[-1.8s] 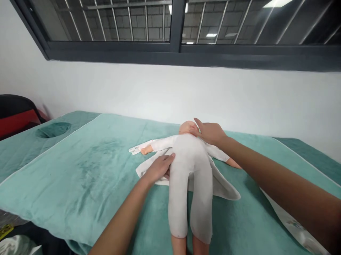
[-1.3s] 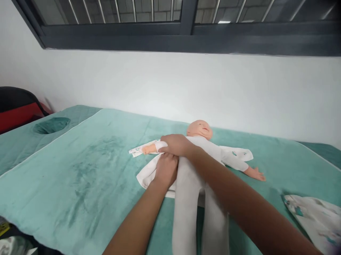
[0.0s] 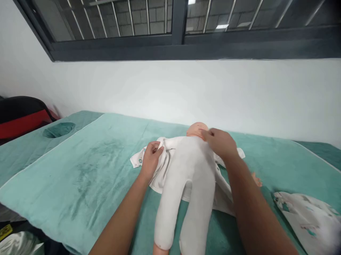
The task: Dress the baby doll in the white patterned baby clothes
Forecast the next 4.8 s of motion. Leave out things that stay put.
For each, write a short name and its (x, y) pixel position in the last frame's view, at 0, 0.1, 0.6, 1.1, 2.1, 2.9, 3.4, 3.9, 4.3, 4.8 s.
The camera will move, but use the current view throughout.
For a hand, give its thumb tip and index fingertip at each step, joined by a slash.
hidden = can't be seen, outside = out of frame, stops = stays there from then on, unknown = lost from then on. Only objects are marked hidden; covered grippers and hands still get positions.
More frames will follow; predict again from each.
baby doll: (190, 164) (196, 170) (196, 170) (196, 170) (196, 170) (175, 169) (170, 165) (173, 171) (175, 177) (175, 177)
white patterned baby shirt: (163, 169) (164, 169) (213, 177) (214, 175) (177, 168) (198, 166) (208, 164) (210, 166) (184, 167) (178, 163)
left hand: (164, 147)/(161, 144) (165, 146)/(163, 142) (179, 139)/(181, 135) (198, 158)/(202, 152) (189, 208)/(195, 201) (200, 146)/(206, 144) (196, 145)/(199, 142) unknown
right hand: (203, 132)/(204, 140) (211, 134)/(213, 146) (195, 140)/(188, 144) (197, 147)/(192, 149) (198, 154)/(196, 151) unknown

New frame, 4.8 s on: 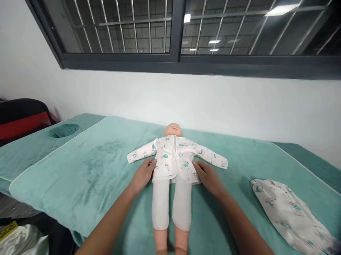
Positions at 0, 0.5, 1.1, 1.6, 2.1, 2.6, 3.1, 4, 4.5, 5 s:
white patterned baby shirt: (175, 157) (170, 158) (171, 158) (169, 157) (168, 157) (170, 158) (172, 158) (157, 172) stops
white patterned baby pants: (290, 214) (290, 214) (290, 214) (290, 214) (290, 214) (290, 214) (290, 214) (179, 182) (168, 174) (179, 160)
left hand: (156, 160)/(156, 168) (137, 159)/(135, 154) (131, 151)/(132, 151) (127, 151)/(126, 151) (124, 150)/(125, 150) (126, 153)/(125, 151) (125, 154)/(125, 151) (166, 191)/(166, 171) (145, 165)/(150, 161) (136, 157)/(132, 132)
right hand: (192, 162)/(197, 173) (200, 170)/(201, 176) (196, 165)/(195, 167) (182, 188)/(183, 180) (183, 175)/(184, 182) (172, 139)/(175, 143) (200, 165)/(201, 165) (185, 180)/(176, 170) (184, 184)/(181, 173) (201, 171)/(199, 167)

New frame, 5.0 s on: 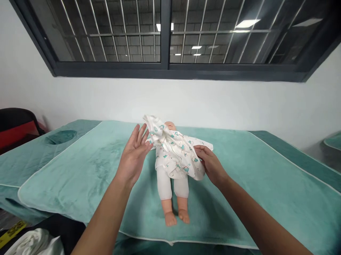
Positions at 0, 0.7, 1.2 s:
white patterned baby pants: (177, 150) (186, 151) (162, 198)
left hand: (150, 141)/(143, 125) (173, 150)/(175, 150) (182, 107)/(172, 121)
right hand: (195, 152)/(193, 150) (203, 153)/(196, 147) (178, 215)/(182, 185)

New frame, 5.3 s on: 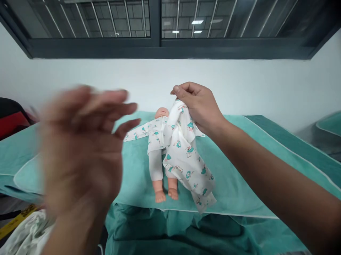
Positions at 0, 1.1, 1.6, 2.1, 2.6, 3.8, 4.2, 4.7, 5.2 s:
baby doll: (160, 147) (160, 147) (160, 147) (160, 147) (160, 147) (160, 147) (165, 142) stops
white patterned baby pants: (185, 154) (159, 154) (163, 155) (162, 163) (156, 159) (172, 199) (171, 185) (173, 183) (169, 175)
left hand: (110, 100)/(109, 88) (155, 120)/(161, 117) (153, 133)/(157, 119) (162, 122)/(164, 121) (159, 131)/(158, 125) (173, 195)/(177, 188) (168, 163)/(174, 163) (175, 168)/(181, 156) (167, 155)/(169, 152)
right hand: (175, 85)/(173, 95) (163, 147)/(159, 140) (163, 121)/(160, 121) (165, 158)/(160, 156) (161, 156)/(154, 151) (183, 188)/(182, 187) (182, 171)/(178, 163) (183, 166)/(181, 160) (183, 154)/(183, 152)

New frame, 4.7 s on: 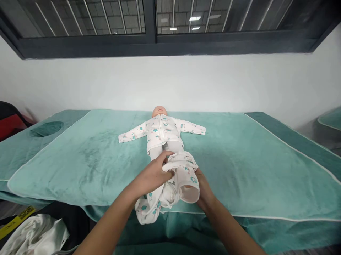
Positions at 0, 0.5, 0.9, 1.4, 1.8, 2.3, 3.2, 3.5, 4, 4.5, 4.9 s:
white patterned baby pants: (172, 186) (168, 177) (166, 175) (169, 175) (165, 164) (160, 167) (163, 165) (165, 162) (161, 171) (159, 190) (158, 182)
left hand: (173, 170)/(179, 157) (165, 156)/(166, 153) (166, 159)/(165, 156) (165, 157)/(165, 157) (152, 144)/(143, 149) (160, 132)/(157, 138) (154, 141)/(157, 142) (161, 151)/(164, 148) (152, 162)/(156, 157) (149, 195)/(150, 187) (147, 182)/(147, 177)
right hand: (182, 168)/(180, 161) (182, 155)/(182, 153) (183, 154)/(182, 150) (189, 151)/(188, 154) (191, 148)/(189, 152) (158, 150)/(156, 145) (157, 163)/(153, 158) (161, 143)/(157, 146) (156, 166)/(153, 162) (155, 186)/(160, 176) (157, 179)/(161, 172)

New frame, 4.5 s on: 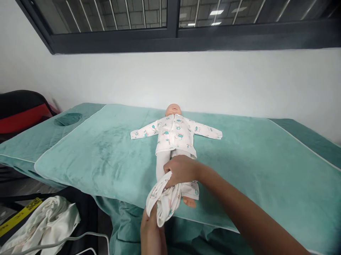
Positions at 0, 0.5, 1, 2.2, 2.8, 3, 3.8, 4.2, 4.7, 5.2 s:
white patterned baby pants: (169, 194) (170, 187) (169, 176) (174, 174) (174, 174) (174, 174) (174, 178) (176, 172) (176, 167) (176, 157)
left hand: (158, 198)/(159, 189) (158, 184)/(157, 178) (153, 161)/(153, 165) unknown
right hand: (166, 189)/(171, 179) (168, 182)/(173, 176) (171, 169)/(170, 167) (180, 150)/(178, 143) (207, 135)/(206, 138) (224, 145)/(224, 149) (185, 172)/(185, 170) (190, 157)/(196, 159) (189, 146)/(184, 130) (187, 128)/(185, 125)

